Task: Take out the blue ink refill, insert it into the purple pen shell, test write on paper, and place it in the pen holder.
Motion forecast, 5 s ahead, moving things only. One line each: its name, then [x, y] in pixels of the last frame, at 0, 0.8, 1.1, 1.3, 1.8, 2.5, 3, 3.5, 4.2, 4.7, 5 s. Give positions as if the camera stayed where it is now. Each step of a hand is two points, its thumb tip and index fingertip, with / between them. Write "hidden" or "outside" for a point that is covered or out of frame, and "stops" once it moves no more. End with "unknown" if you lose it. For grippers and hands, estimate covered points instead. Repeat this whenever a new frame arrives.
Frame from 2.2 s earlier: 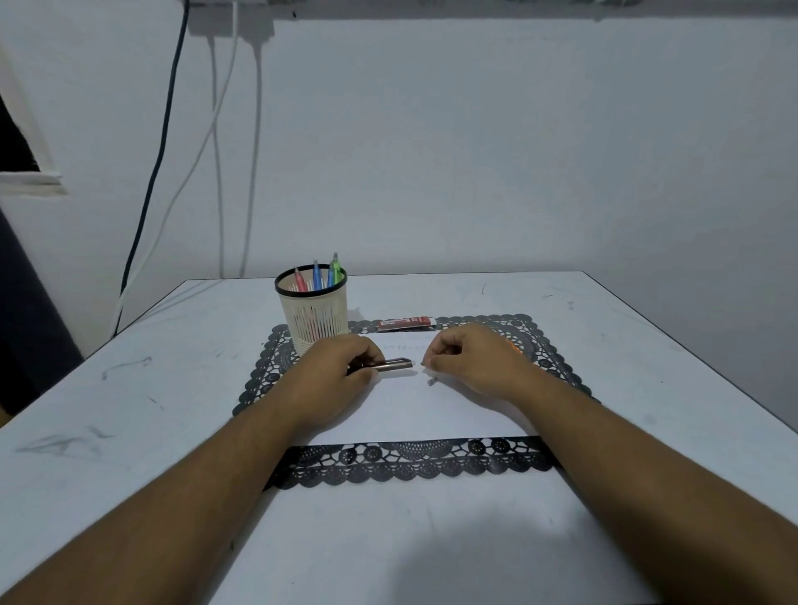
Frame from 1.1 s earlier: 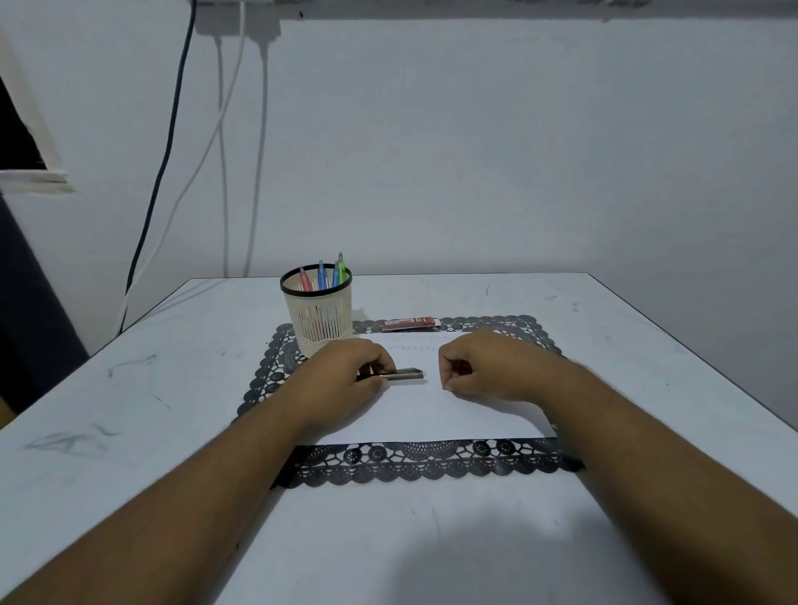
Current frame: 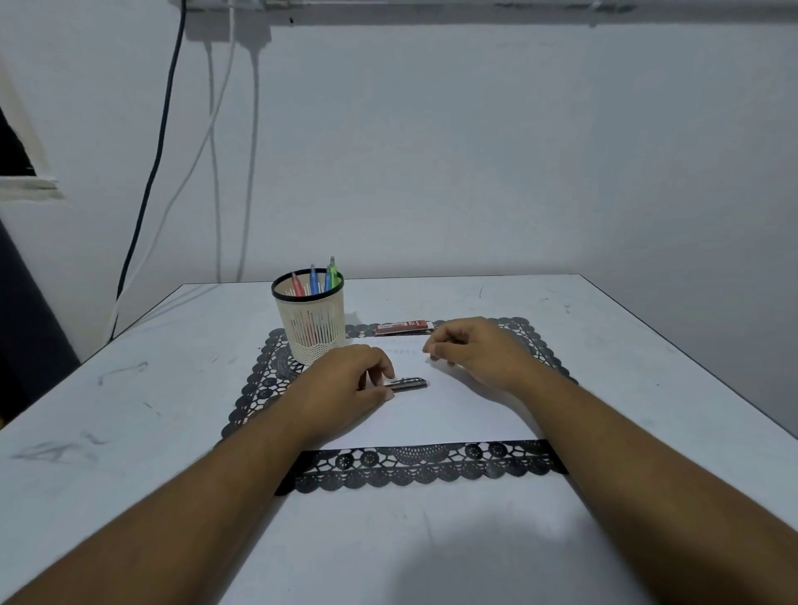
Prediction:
clear lead case with blue cap: hidden hidden hidden hidden hidden [406, 329] [410, 289] [371, 320] [367, 315] [375, 334] [371, 332]
left hand: [393, 389]/[393, 380] [390, 386]/[390, 381] [393, 389]/[389, 379] [392, 387]/[388, 378] [390, 387]/[387, 378] [390, 387]/[390, 377] [382, 362]/[386, 346] [366, 323]/[366, 293] [369, 316]/[386, 324] [383, 337]/[385, 340] [383, 336]/[383, 335]
right hand: [435, 349]/[432, 354] [412, 323]/[403, 318] [416, 320]/[402, 314] [418, 324]/[404, 325] [435, 318]/[416, 317] [431, 328]/[429, 325] [432, 293]/[438, 295] [397, 339]/[392, 340] [399, 325]/[382, 336] [401, 325]/[390, 326] [397, 317]/[388, 328]

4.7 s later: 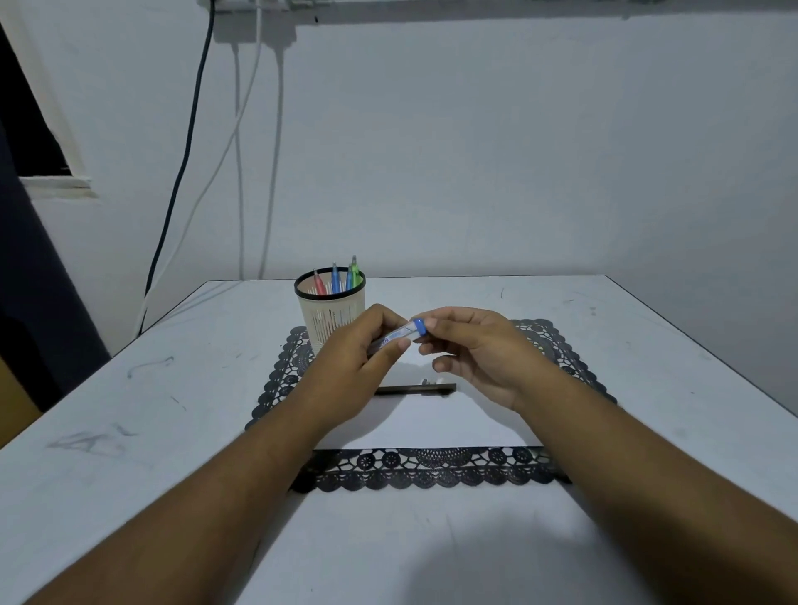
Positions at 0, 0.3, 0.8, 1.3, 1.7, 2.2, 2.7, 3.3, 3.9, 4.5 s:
clear lead case with blue cap: [398, 334] [394, 333] [389, 331] [388, 317] [390, 316] [393, 327] [399, 332] [401, 330] [394, 323] [443, 318]
left hand: [406, 338]/[408, 340] [407, 336]/[407, 336] [402, 335]/[405, 309] [381, 305]/[401, 310] [379, 305]/[401, 308] [395, 336]/[394, 316] [399, 340]/[408, 328] [399, 343]/[404, 320] [395, 332]/[396, 301] [421, 322]/[423, 322]
right hand: [424, 326]/[413, 327] [421, 318]/[412, 328] [418, 325]/[415, 329] [409, 332]/[409, 334] [411, 334]/[408, 334] [425, 318]/[424, 325] [424, 317]/[423, 320] [441, 297]/[437, 297] [457, 295]/[452, 293] [487, 291]/[483, 287]

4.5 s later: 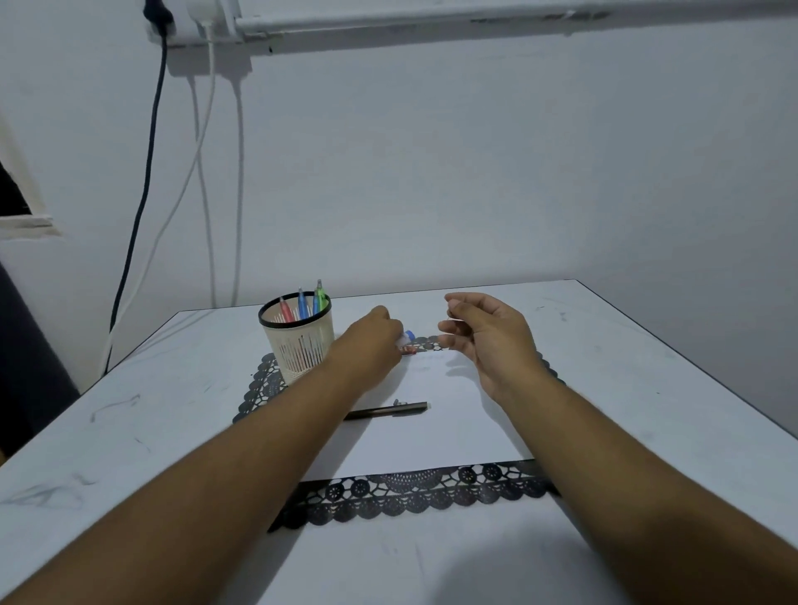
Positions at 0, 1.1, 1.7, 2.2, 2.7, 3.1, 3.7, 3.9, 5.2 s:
black mechanical pencil: [380, 412] [380, 400] [373, 372] [373, 371] [370, 367] [359, 365] [361, 370] [360, 371] [361, 383]
clear lead case with blue cap: [404, 339] [373, 362] stops
tiny pencil eraser plug: [397, 402] [397, 402] [397, 402] [397, 402] [397, 402] [397, 402] [397, 402] [397, 402] [403, 371]
left hand: [392, 341]/[394, 340] [370, 399]/[378, 399] [363, 377]/[369, 376] [364, 377]/[370, 375] [361, 372]/[367, 371] [351, 369]/[355, 368] [353, 372]/[357, 372] [353, 377]/[356, 375] [351, 385]/[359, 382]
right hand: [450, 307]/[445, 303] [434, 323]/[431, 325] [425, 321]/[423, 323] [421, 327]/[419, 326] [407, 333]/[397, 334] [434, 471]/[420, 448] [429, 407]/[430, 404] [418, 378]/[396, 395] [402, 366]/[411, 378]

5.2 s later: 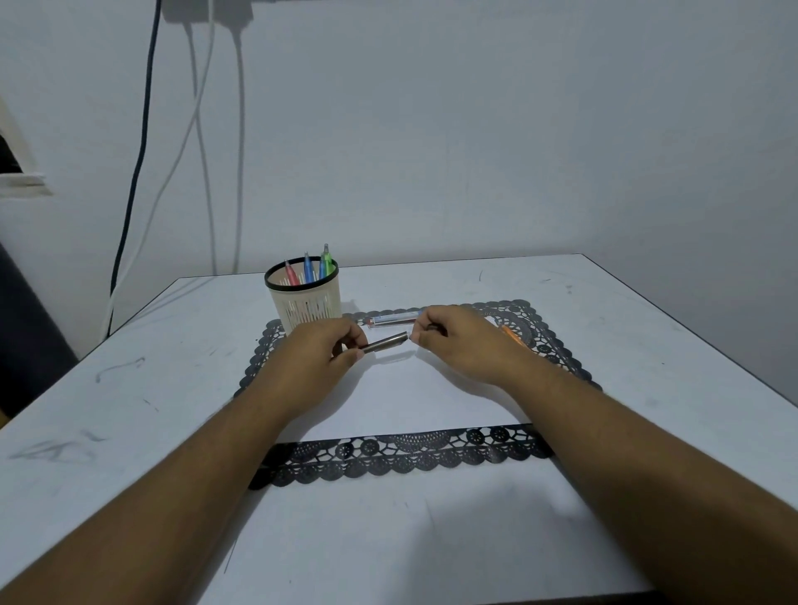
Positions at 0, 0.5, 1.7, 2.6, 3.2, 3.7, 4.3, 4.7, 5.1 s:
black mechanical pencil: [369, 348] [372, 353] [377, 342] [374, 340] [372, 335] [375, 334] [382, 336] [408, 311] [440, 304]
small silver pencil cap: hidden hidden hidden hidden [416, 311] [409, 316] [420, 289] [427, 269] [461, 260]
tiny pencil eraser plug: [411, 337] [414, 341] [416, 322] [415, 322] [410, 315] hidden hidden hidden hidden
left hand: [358, 349]/[367, 347] [361, 354]/[370, 353] [366, 346]/[372, 347] [365, 342]/[371, 343] [360, 337]/[367, 336] [362, 337]/[369, 336] [366, 344]/[373, 344] [386, 351]/[391, 343] [399, 363]/[404, 356]
right hand: [411, 332]/[419, 344] [418, 334]/[421, 344] [415, 314]/[422, 327] [418, 313]/[422, 325] [427, 309]/[424, 312] [421, 311]/[417, 317] [413, 309]/[411, 312] [427, 283]/[413, 290] [479, 255]/[458, 289]

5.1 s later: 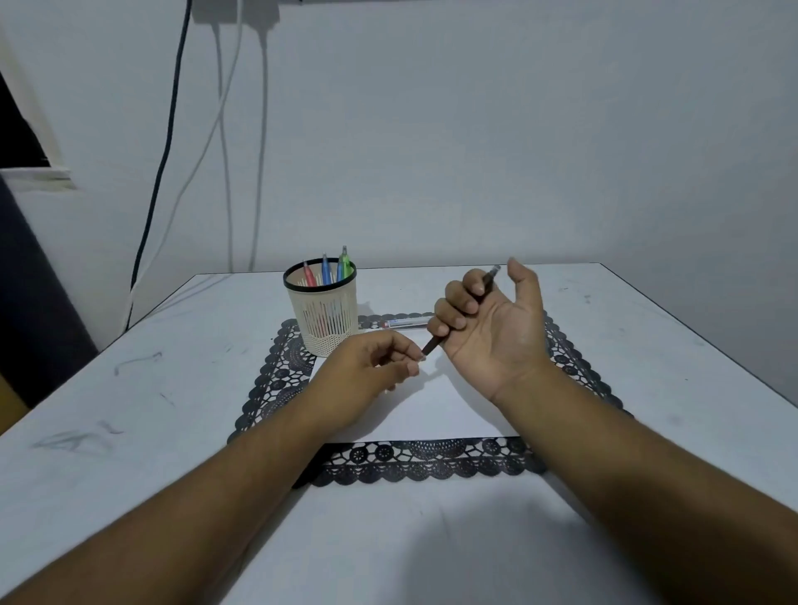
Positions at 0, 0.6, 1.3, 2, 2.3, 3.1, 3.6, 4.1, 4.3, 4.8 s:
small silver pencil cap: [495, 269] [500, 272] [501, 270] [506, 263] [503, 264] [506, 265] [505, 263] [506, 265] [504, 266] [512, 263]
left hand: [415, 369]/[422, 362] [413, 356]/[412, 369] stops
right hand: [502, 262]/[480, 296] [497, 272]/[490, 300] [497, 271]/[494, 299] [499, 262]/[495, 294] stops

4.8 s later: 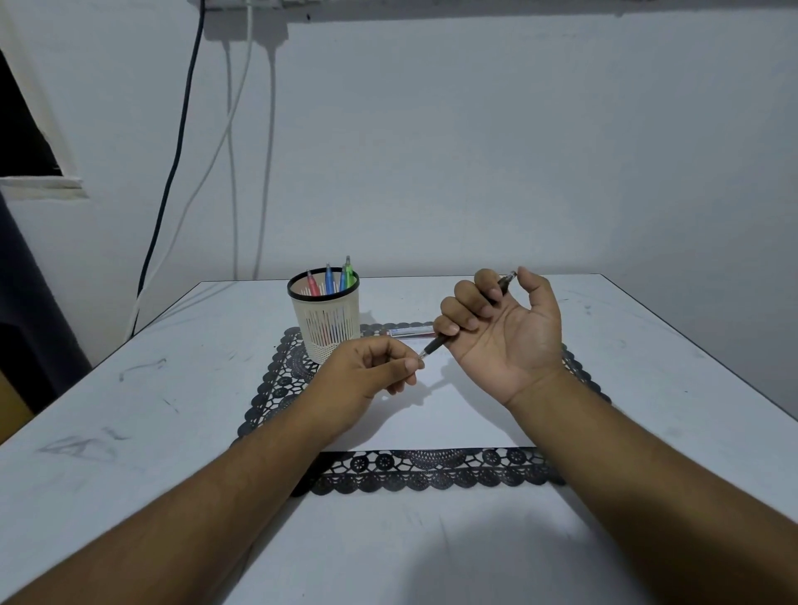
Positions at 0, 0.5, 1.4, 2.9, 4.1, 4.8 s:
black mechanical pencil: [468, 316] [468, 317] [526, 293] [494, 315] [530, 286] [527, 299]
small silver pencil cap: [511, 276] [511, 279] [577, 278] [524, 284] [562, 252] [565, 266]
left hand: [415, 364]/[418, 368] [416, 364]/[420, 367] [378, 330]/[383, 340] [410, 404]/[413, 364] [412, 400]/[408, 360] [412, 399]/[408, 360]
right hand: [509, 271]/[497, 302] [506, 278]/[503, 305] [507, 283]/[500, 292] [470, 343]/[472, 335] [498, 286]/[489, 288] [562, 263]/[544, 305]

